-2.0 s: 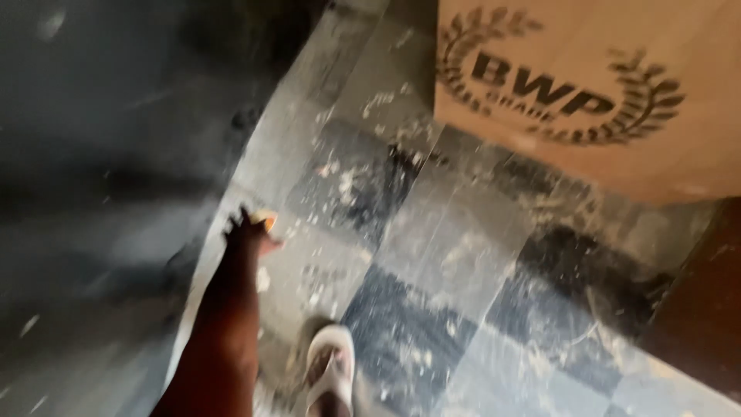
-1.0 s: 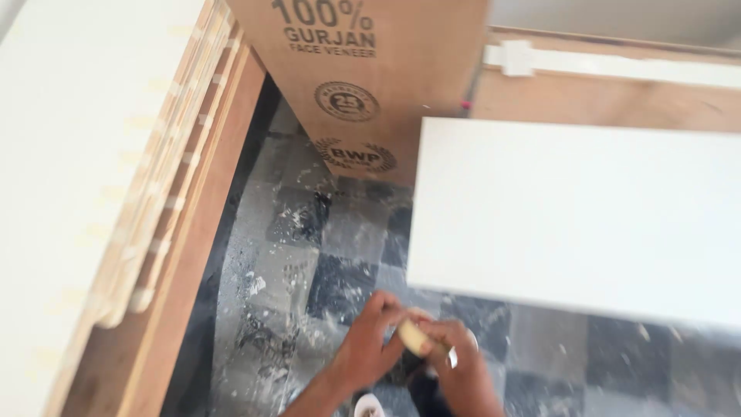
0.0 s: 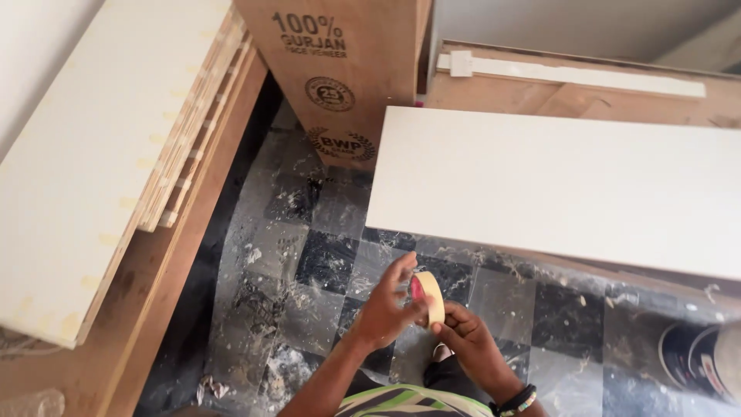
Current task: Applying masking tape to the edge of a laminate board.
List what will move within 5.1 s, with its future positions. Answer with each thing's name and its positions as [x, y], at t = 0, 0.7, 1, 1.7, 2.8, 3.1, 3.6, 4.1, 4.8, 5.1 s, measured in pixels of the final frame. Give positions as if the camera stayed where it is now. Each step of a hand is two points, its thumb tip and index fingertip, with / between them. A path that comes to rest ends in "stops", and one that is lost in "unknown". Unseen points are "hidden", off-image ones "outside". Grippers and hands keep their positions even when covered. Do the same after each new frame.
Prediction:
roll of cream masking tape: [426, 299] [404, 270] [400, 259] [402, 258] [422, 233] [419, 227] [416, 238] [405, 252] [395, 248] [390, 253]
left hand: [427, 296]/[413, 260] [389, 247]/[377, 223] [392, 235]/[394, 228] [403, 284]/[400, 249] [428, 229]/[419, 184] [424, 213]/[422, 182] [418, 212]/[421, 189] [391, 273]/[401, 240] [384, 255]/[393, 230] [387, 275]/[394, 241]
right hand: [434, 324]/[425, 311] [402, 286]/[412, 262] [409, 266]/[410, 246] [405, 248]/[403, 233] [424, 232]/[417, 234] [420, 228]/[414, 228] [412, 246]/[411, 242] [426, 246]/[413, 237] [396, 261]/[391, 253] [395, 269]/[393, 247]

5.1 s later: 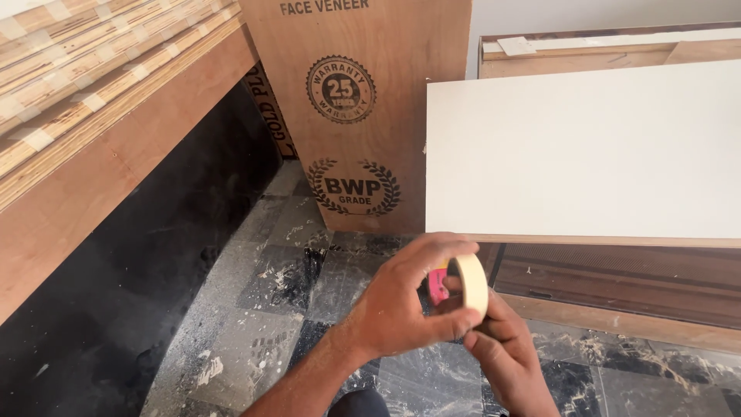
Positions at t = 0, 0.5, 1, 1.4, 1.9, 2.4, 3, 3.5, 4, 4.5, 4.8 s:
roll of cream masking tape: [457, 290] [464, 272] [483, 305] [464, 326] [468, 344] [463, 344] [452, 280] [443, 269] [449, 269] [449, 252] [478, 229]
left hand: [477, 313]/[471, 248] [471, 291]/[458, 248] [474, 306]/[490, 293] [472, 339]/[485, 310] [477, 362]/[478, 326] [470, 339]/[466, 321] [460, 249]/[447, 239] [460, 202]/[450, 190] [461, 244]/[458, 201] [461, 227]/[458, 198] [494, 210]/[496, 189]
right hand: [468, 335]/[453, 291] [480, 310]/[478, 276] [501, 304]/[480, 282] [502, 303]/[480, 298] [500, 295]/[476, 291] [481, 292]/[462, 298] [459, 283]/[474, 249] [462, 245]/[445, 255] [460, 248]/[451, 247] [459, 223]/[445, 231] [492, 206]/[480, 200]

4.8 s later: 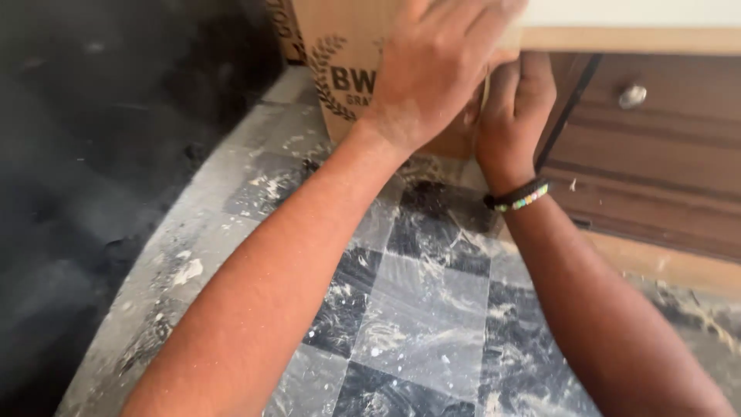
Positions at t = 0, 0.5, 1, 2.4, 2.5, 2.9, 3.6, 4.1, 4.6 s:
roll of cream masking tape: [482, 98] [440, 113] [543, 106] [648, 113] [645, 108] [593, 104] [506, 111] outside outside
long white laminate board: [625, 17] [625, 17] [625, 17] [625, 17] [625, 17] [625, 17] [625, 17] outside outside
left hand: [507, 52]/outside [481, 13]/outside [584, 78]/[564, 65] [680, 93]/[649, 57] [691, 63]/[654, 57] outside [583, 36]/outside unknown
right hand: [506, 57]/[489, 50] [470, 66]/[447, 81] [542, 131]/[581, 31] [635, 113]/[655, 34] [649, 103]/[641, 50] [644, 44]/[603, 64] [573, 63]/[529, 79] outside outside

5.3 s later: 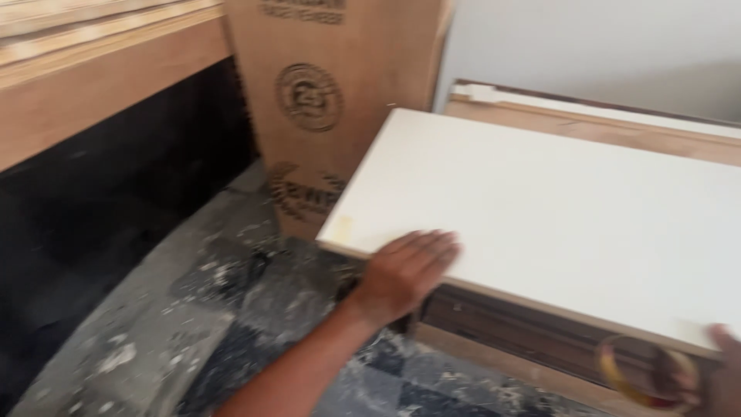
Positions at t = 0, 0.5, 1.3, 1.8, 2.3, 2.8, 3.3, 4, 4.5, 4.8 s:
roll of cream masking tape: [646, 372] [604, 358] [511, 328] [487, 323] [486, 296] [526, 317] [537, 341] [534, 295] [570, 335] [585, 357]
long white laminate board: [567, 220] [527, 219] [625, 239] stops
left hand: [444, 264]/[455, 249] [439, 264]/[443, 256] [529, 339]/[513, 309] [525, 246]/[508, 238] [515, 283]/[531, 250] [549, 299]/[534, 243] [571, 279]/[554, 279] [568, 289]/[583, 260] [595, 343]/[589, 289] [605, 346]/[586, 332]

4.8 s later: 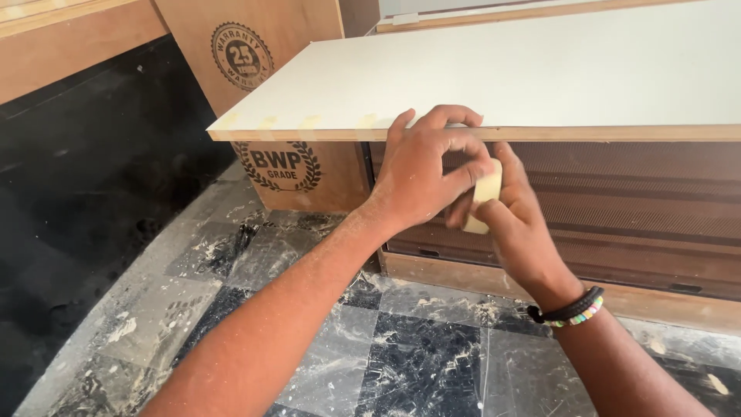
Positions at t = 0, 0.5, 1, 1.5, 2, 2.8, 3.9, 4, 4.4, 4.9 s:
roll of cream masking tape: [482, 197] [482, 186] [458, 186] [562, 195] [550, 190] [551, 198] [656, 183] [646, 173] [630, 217] outside
left hand: [489, 171]/[475, 167] [502, 103]/[477, 96] [500, 129]/[506, 100] [579, 178]/[557, 159] [584, 94]/[553, 82] [587, 135]/[586, 100] [708, 137]/[687, 93] [684, 134]/[683, 77] [715, 124]/[706, 85] outside
right hand: [479, 205]/[497, 141] [499, 159]/[484, 171] [488, 148]/[474, 156] [551, 194]/[547, 154] [574, 150]/[549, 167] [564, 173]/[549, 175] [677, 155]/[646, 155] [670, 144]/[638, 146] [638, 182]/[613, 181] outside

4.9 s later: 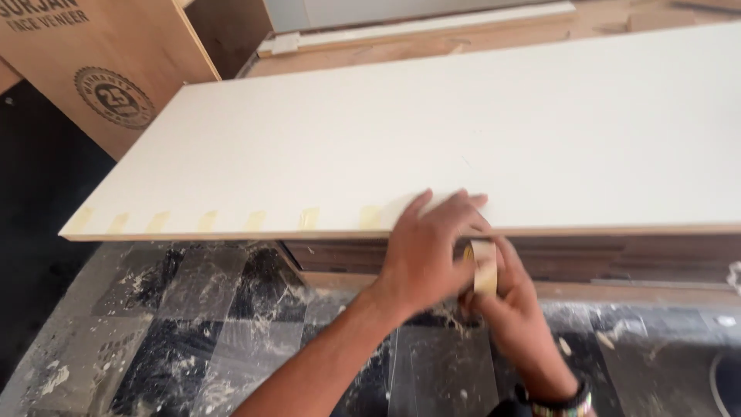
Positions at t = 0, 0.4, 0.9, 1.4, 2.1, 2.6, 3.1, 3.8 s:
roll of cream masking tape: [480, 269] [481, 277] [482, 296] [496, 291] [519, 284] [500, 283] [516, 301] [532, 293]
left hand: [499, 272]/[484, 232] [499, 290]/[476, 262] [497, 214]/[485, 214] [507, 256]/[502, 203] [540, 278]/[521, 231] [533, 223]/[514, 212] [546, 267]/[543, 209] [532, 231]/[545, 204]
right hand: [473, 296]/[478, 236] [475, 298]/[493, 234] [489, 260]/[471, 267] [495, 259]/[480, 263] [493, 295]/[521, 234] [524, 255]/[500, 258] [530, 264]/[515, 267] [581, 267]/[548, 266]

